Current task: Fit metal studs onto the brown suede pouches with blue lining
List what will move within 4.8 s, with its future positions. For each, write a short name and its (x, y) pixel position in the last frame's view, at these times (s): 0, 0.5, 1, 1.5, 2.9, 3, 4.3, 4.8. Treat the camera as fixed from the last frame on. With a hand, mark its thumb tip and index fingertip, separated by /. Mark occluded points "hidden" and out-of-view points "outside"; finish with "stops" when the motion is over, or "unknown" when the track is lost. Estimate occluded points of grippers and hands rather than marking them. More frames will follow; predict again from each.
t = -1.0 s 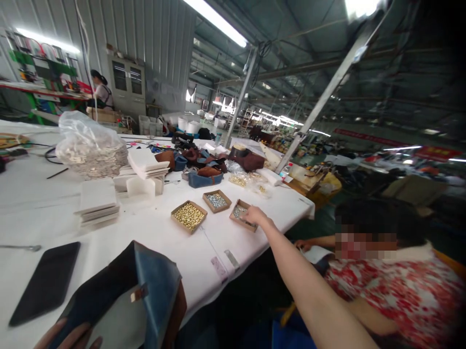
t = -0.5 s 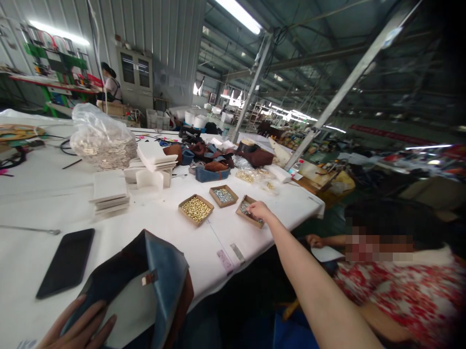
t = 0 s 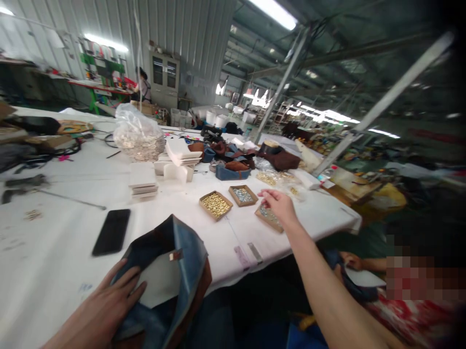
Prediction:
brown suede pouch with blue lining: (162, 286) (158, 296) (160, 285) (162, 280) (167, 275) (166, 275) (159, 284) (160, 285)
small silver metal washer: (261, 199) (114, 308) hidden hidden hidden hidden hidden hidden
left hand: (120, 328)/(148, 286) (116, 348)/(143, 294) (121, 340)/(140, 289) (120, 337)/(144, 284) outside/(146, 283) outside/(147, 283) (105, 347)/(141, 311) (107, 343)/(136, 318)
right hand: (263, 194)/(259, 194) (130, 294)/(130, 288) (156, 271)/(150, 273) (155, 276)/(141, 268) (161, 270)/(146, 267) (161, 270)/(146, 267) (162, 272)/(147, 273) (159, 274)/(148, 273)

